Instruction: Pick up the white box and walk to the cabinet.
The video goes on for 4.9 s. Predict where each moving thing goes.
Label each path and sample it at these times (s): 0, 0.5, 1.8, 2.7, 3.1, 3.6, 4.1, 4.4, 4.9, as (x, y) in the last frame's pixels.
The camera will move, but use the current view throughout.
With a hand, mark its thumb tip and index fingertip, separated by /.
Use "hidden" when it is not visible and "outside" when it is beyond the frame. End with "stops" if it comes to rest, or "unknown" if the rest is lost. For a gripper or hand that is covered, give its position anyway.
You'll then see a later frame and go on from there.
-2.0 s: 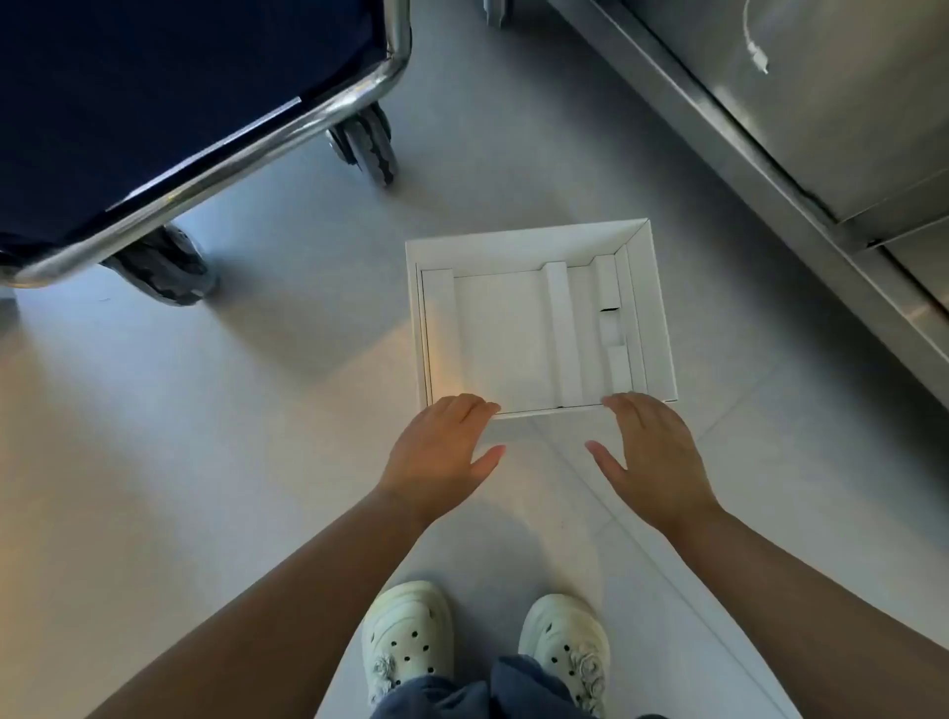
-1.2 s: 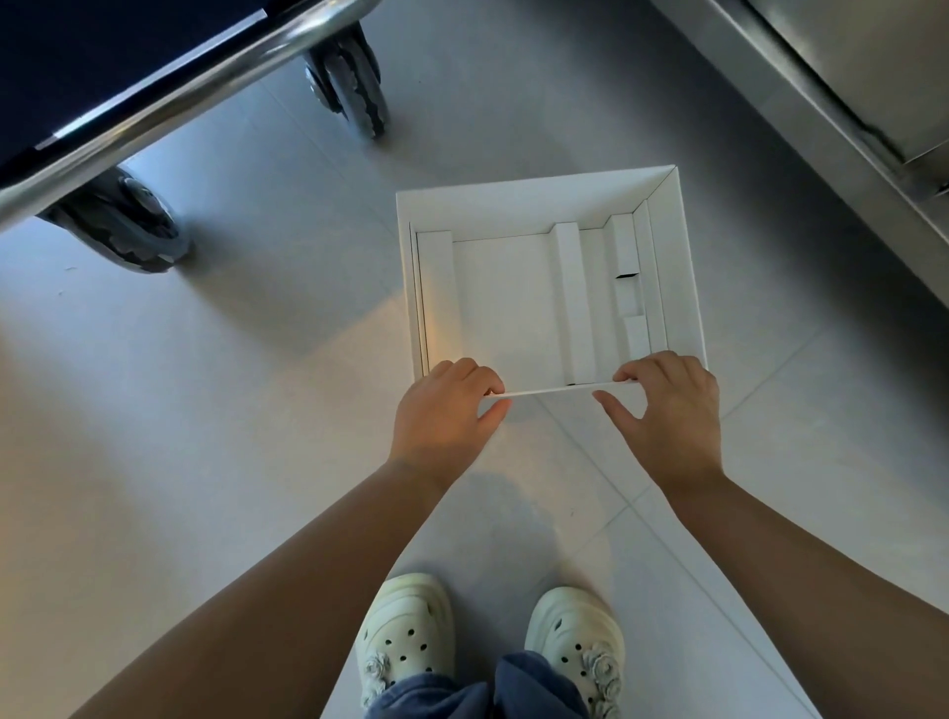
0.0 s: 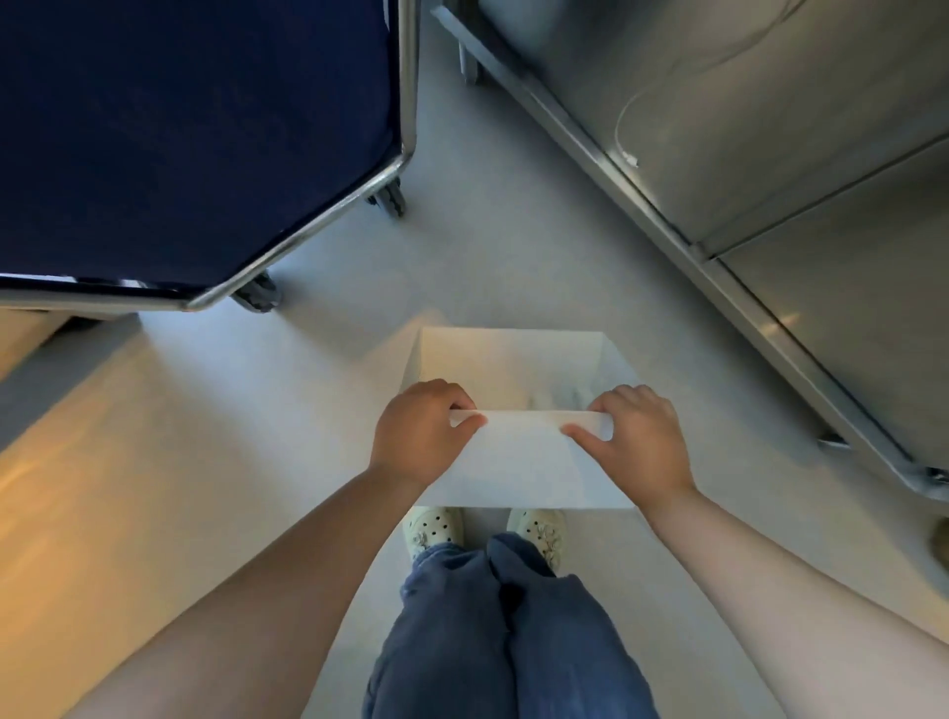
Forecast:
white cardboard box: (519, 415) (567, 320) hidden hidden hidden hidden hidden hidden hidden
left hand: (483, 409)/(473, 410) (394, 303)/(356, 319) unknown
right hand: (568, 423)/(589, 416) (706, 350)/(813, 322) unknown

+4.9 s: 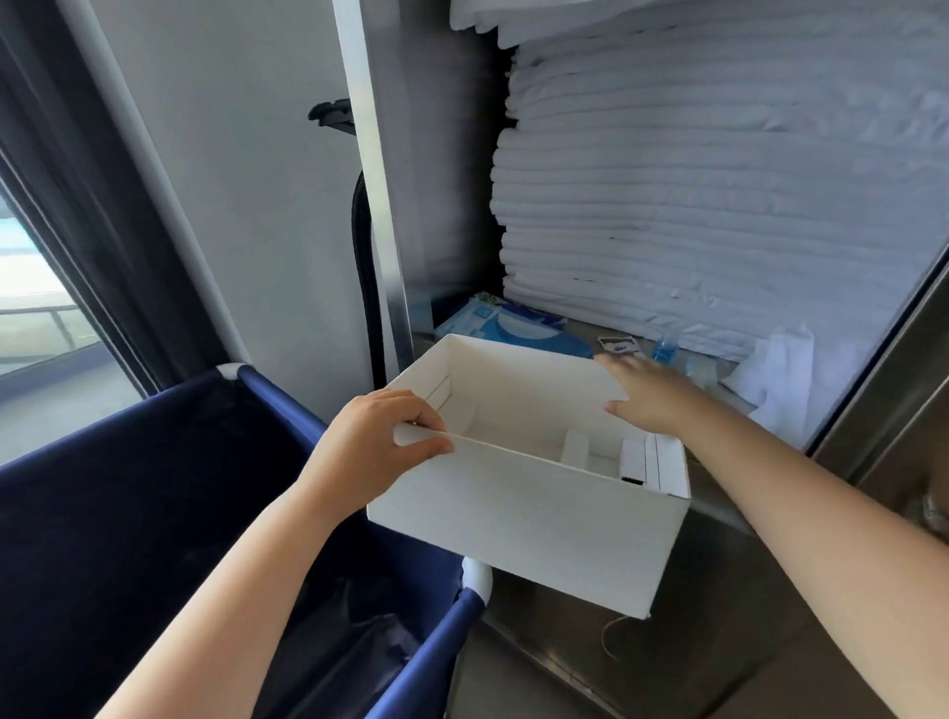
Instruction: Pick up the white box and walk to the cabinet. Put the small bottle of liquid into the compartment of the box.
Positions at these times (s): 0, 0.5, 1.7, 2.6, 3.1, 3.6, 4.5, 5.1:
white cardboard box: (534, 467) (545, 463) (528, 454) (540, 437) (534, 445) (534, 442) (537, 461) (537, 467)
small bottle of blue liquid: (664, 351) (664, 351) (664, 351) (664, 351) (664, 351) (659, 359) (620, 416) (617, 470)
left hand: (451, 440)/(442, 437) (460, 462)/(461, 426) (516, 335)/(521, 339) stops
right hand: (601, 401)/(600, 347) (614, 399)/(619, 343) (605, 386)/(609, 340) (616, 371)/(616, 350) (670, 327)/(668, 310) (665, 334)/(660, 318) (613, 389)/(607, 367) (621, 442)/(605, 428)

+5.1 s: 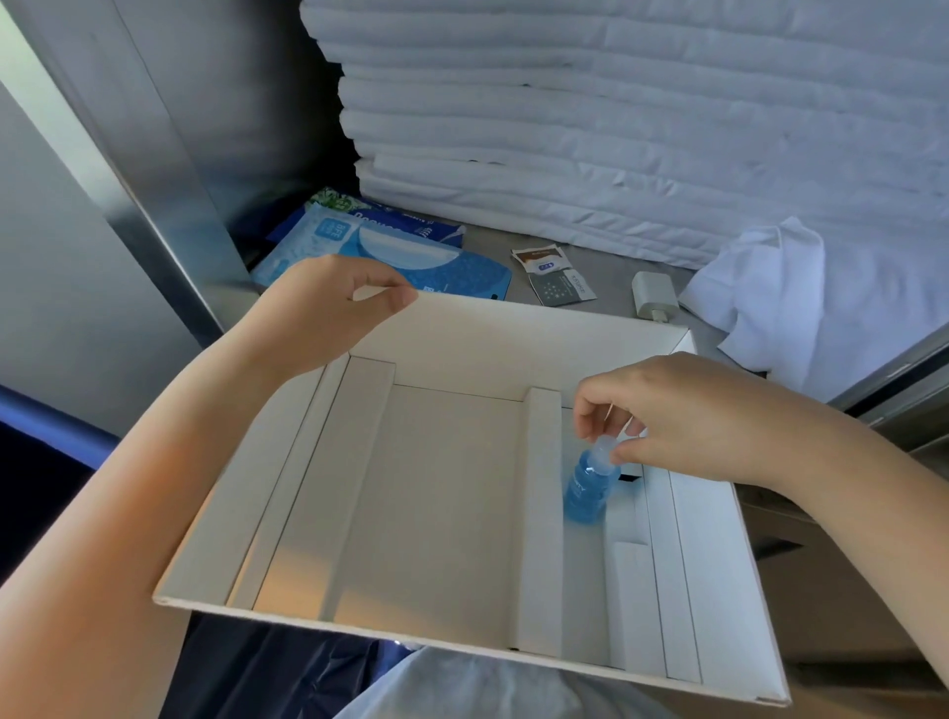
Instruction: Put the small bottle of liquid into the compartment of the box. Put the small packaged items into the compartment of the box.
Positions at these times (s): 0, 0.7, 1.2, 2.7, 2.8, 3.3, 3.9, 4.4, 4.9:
white cardboard box: (474, 497) (477, 493) (479, 494) (476, 492) (481, 492) (481, 482) (481, 480) stops
small bottle of blue liquid: (593, 482) (585, 497) (587, 506) (588, 594) stops
right hand: (603, 451)/(581, 438) (608, 437)/(564, 433) (570, 488)/(556, 439) (583, 528)/(549, 495) (566, 476)/(540, 456) (561, 277)/(545, 255) (543, 281)/(523, 251) (541, 272)/(535, 238) (537, 274)/(534, 241)

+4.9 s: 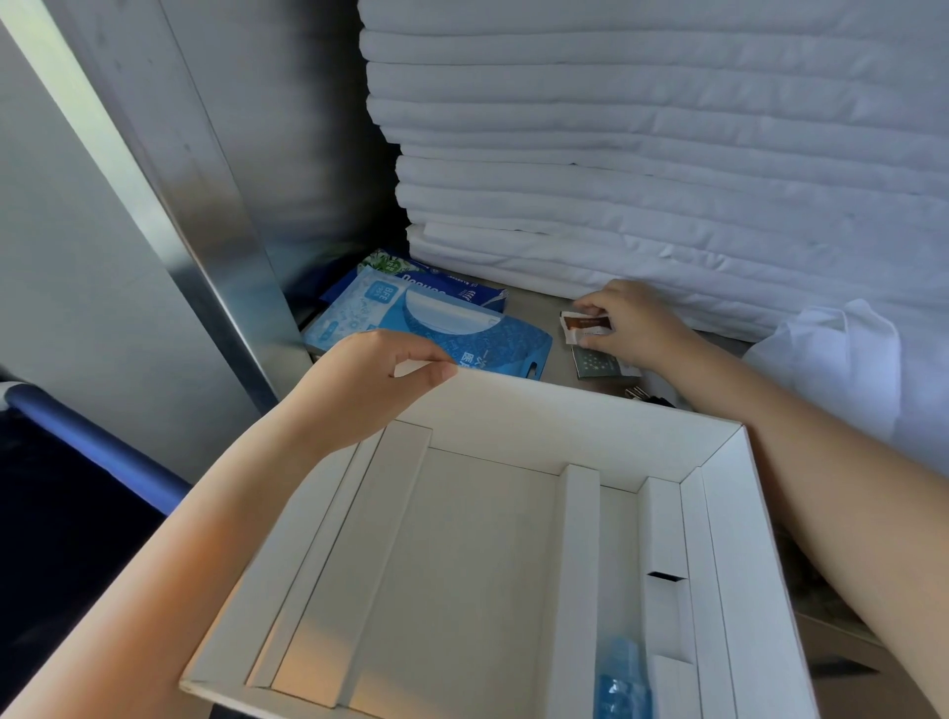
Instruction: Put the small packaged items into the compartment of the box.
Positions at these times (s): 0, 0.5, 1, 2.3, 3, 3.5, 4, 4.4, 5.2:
white cardboard box: (512, 563) (510, 565) (509, 567) (512, 585) stops
brown and white sachet: (587, 326) (595, 330) (601, 330) (592, 507) (601, 633) (603, 676) (604, 665) (602, 692) (598, 717)
right hand: (578, 341)/(576, 307) (580, 341)/(580, 324) (586, 335)/(583, 321) (577, 510)/(542, 493) (585, 651)/(566, 666) (594, 636)/(542, 617) (628, 643)/(577, 611) (633, 658)/(578, 638) (618, 661)/(567, 634)

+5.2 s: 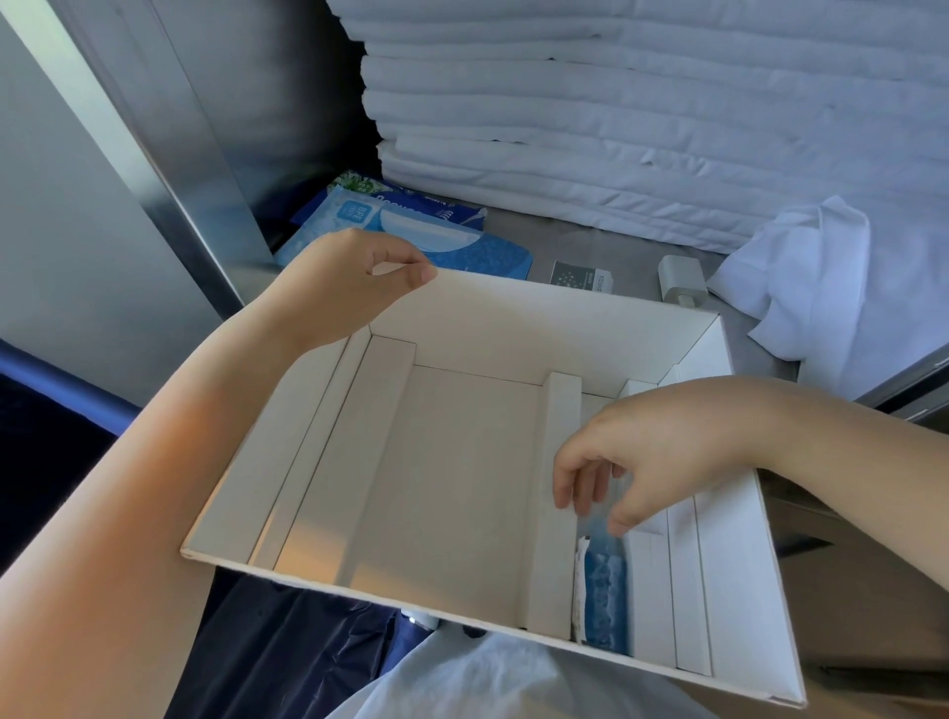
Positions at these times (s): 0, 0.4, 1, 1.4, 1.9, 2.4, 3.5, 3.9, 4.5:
gray and white sachet: (580, 277) (580, 277) (576, 280) (577, 277) (585, 269) (590, 230) (584, 496) (581, 527) (585, 537)
right hand: (597, 534)/(551, 516) (580, 240)/(567, 220) (578, 302)/(571, 255) (580, 298)/(571, 251) (596, 277)/(573, 235) (606, 235)/(589, 190) (580, 474)/(562, 491) (577, 508)/(564, 523) (580, 532)/(570, 519)

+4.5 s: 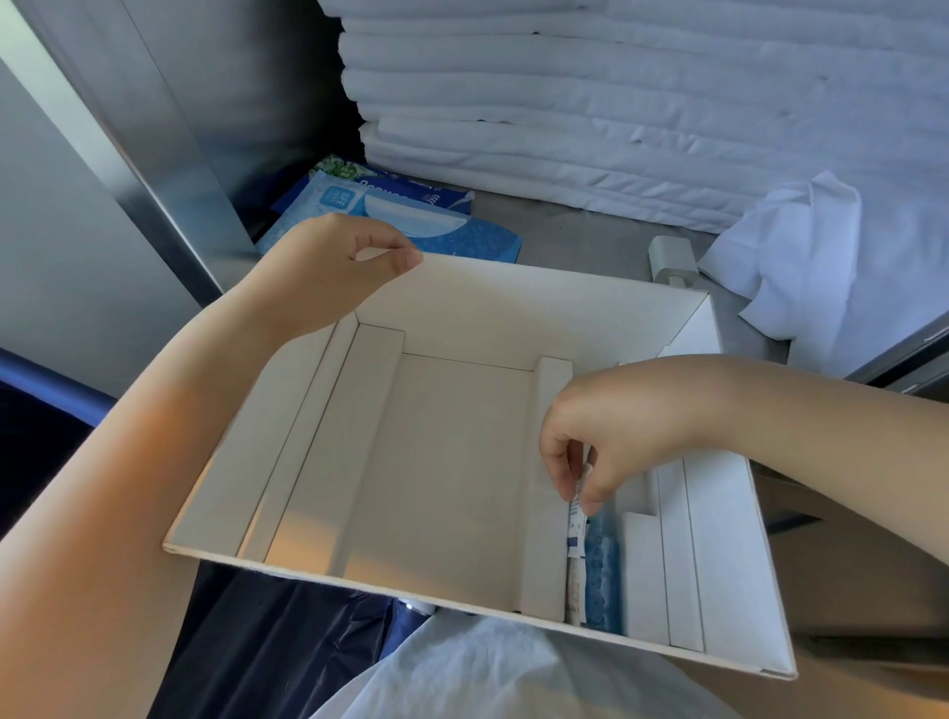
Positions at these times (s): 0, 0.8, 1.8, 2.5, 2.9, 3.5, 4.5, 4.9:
black-headed keys: hidden hidden hidden (627, 290) (627, 292) (644, 267) (646, 390) (634, 451)
left hand: (418, 243)/(419, 244) (417, 245)/(419, 242) (415, 248)/(419, 249) (425, 260)/(432, 262) (429, 261)/(438, 264) (428, 260)/(433, 260) (431, 259)/(437, 262) (432, 255)/(432, 256)
right hand: (573, 514)/(563, 502) (566, 511)/(560, 476) (544, 454)/(539, 435) (643, 275)/(634, 247) (638, 309)/(635, 285) (652, 252)/(653, 233) (647, 372)/(659, 374) (628, 434)/(634, 430)

